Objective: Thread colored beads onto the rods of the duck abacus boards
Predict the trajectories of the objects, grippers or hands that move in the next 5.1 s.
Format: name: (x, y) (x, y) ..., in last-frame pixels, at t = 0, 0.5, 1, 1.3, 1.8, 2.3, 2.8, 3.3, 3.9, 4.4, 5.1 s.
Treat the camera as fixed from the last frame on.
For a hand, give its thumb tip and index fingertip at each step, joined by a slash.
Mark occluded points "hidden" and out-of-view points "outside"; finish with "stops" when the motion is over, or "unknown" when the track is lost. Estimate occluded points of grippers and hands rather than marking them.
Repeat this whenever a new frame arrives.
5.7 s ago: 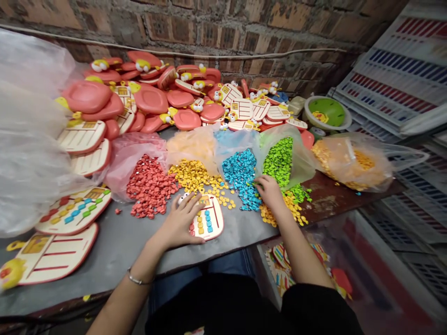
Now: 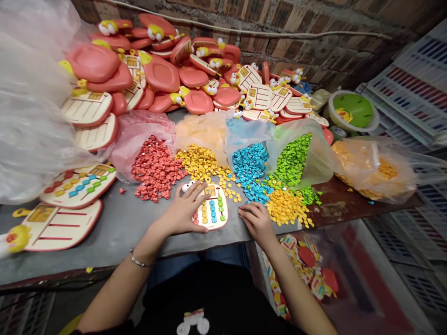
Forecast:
left hand: (209, 231)/(210, 197) (209, 233)/(211, 196) (208, 233)/(211, 195) (209, 231)/(211, 195) (207, 233)/(210, 196) (207, 232)/(211, 196) (207, 234)/(211, 197) (207, 232)/(212, 197) (208, 229)/(217, 196) (204, 206)/(193, 175) (210, 212)/(209, 184)
right hand: (241, 214)/(237, 214) (235, 199)/(230, 201) (216, 187)/(218, 193) (216, 187)/(216, 192) (217, 187)/(215, 186) (217, 190)/(218, 186) (217, 188)/(217, 186) (216, 183)/(222, 187) (224, 190)/(217, 194) (225, 218)/(221, 217) unknown

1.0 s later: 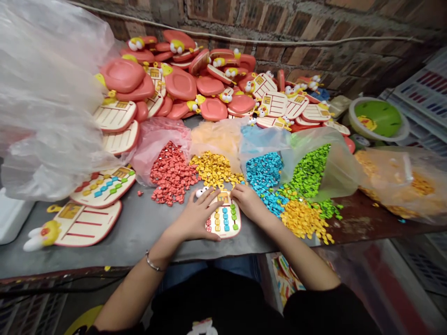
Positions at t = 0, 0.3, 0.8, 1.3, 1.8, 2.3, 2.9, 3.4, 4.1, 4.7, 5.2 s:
left hand: (221, 242)/(225, 203) (221, 240)/(224, 203) (220, 241)/(223, 203) (219, 241)/(224, 204) (219, 242)/(225, 205) (219, 241)/(225, 204) (221, 238)/(231, 204) (219, 214)/(209, 183) (224, 220)/(224, 191) (221, 215)/(225, 205) (219, 212)/(223, 204)
right hand: (229, 195)/(231, 201) (229, 195)/(229, 200) (230, 195)/(229, 194) (230, 197)/(231, 193) (230, 196)/(230, 194) (230, 190)/(235, 195) (239, 199)/(231, 202) (241, 228)/(235, 226) unknown

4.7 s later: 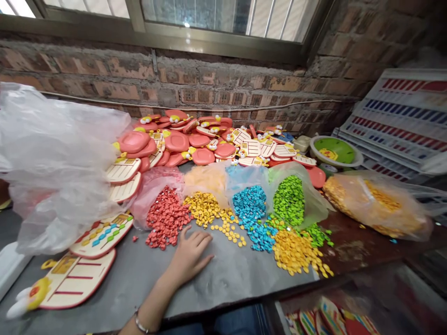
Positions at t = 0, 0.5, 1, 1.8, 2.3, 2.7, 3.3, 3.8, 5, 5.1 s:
duck abacus board: (251, 161) (251, 161) (251, 158) (220, 269) (217, 261) (217, 261) (216, 264) (217, 261) (218, 263) (217, 265)
left hand: (212, 252)/(215, 241) (210, 249)/(213, 241) (209, 247)/(212, 239) (201, 257)/(202, 237) (203, 284)/(205, 243) (204, 291)/(206, 244) stops

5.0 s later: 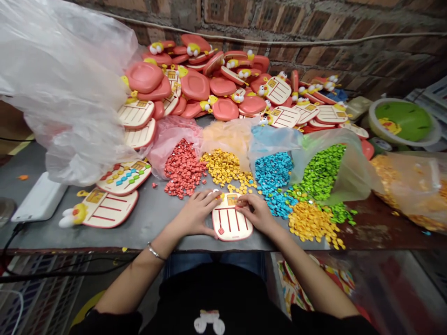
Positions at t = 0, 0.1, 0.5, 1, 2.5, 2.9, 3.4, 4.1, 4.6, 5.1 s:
right hand: (235, 207)/(233, 204) (225, 210)/(224, 205) (211, 185)/(207, 185) (234, 185)/(231, 184) (204, 177)/(202, 178) (230, 181)/(227, 180) (241, 203)/(238, 204) (223, 205)/(220, 202) (241, 179)/(234, 180) (244, 197)/(243, 199)

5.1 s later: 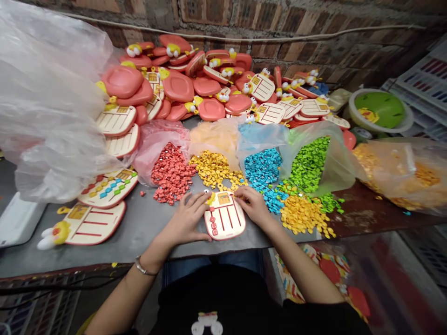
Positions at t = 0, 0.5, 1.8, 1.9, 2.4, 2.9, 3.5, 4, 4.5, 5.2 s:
left hand: (215, 242)/(212, 210) (217, 245)/(213, 212) (216, 243)/(216, 210) (216, 243)/(216, 210) (217, 240)/(216, 206) (216, 242)/(215, 208) (215, 241)/(223, 213) (216, 241)/(223, 216) (217, 242)/(217, 202) (215, 243)/(219, 212)
right hand: (235, 197)/(234, 199) (234, 202)/(233, 206) (234, 196)/(231, 197) (232, 198)/(230, 199) (236, 209)/(229, 204) (223, 211)/(218, 212) (232, 181)/(226, 179) (231, 194)/(228, 197) (234, 205)/(231, 202) (228, 180)/(224, 180)

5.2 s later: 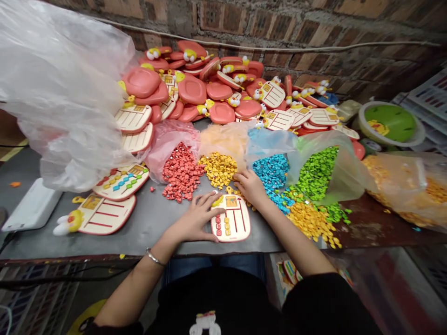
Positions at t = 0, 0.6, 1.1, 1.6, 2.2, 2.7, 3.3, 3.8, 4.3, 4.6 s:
right hand: (235, 183)/(232, 182) (239, 199)/(237, 202) (232, 211)/(230, 195) (229, 181)/(225, 182) (241, 196)/(236, 195) (241, 209)/(237, 209) (243, 205)/(237, 201) (240, 202)/(237, 202) (242, 196)/(238, 196) (246, 186)/(240, 179)

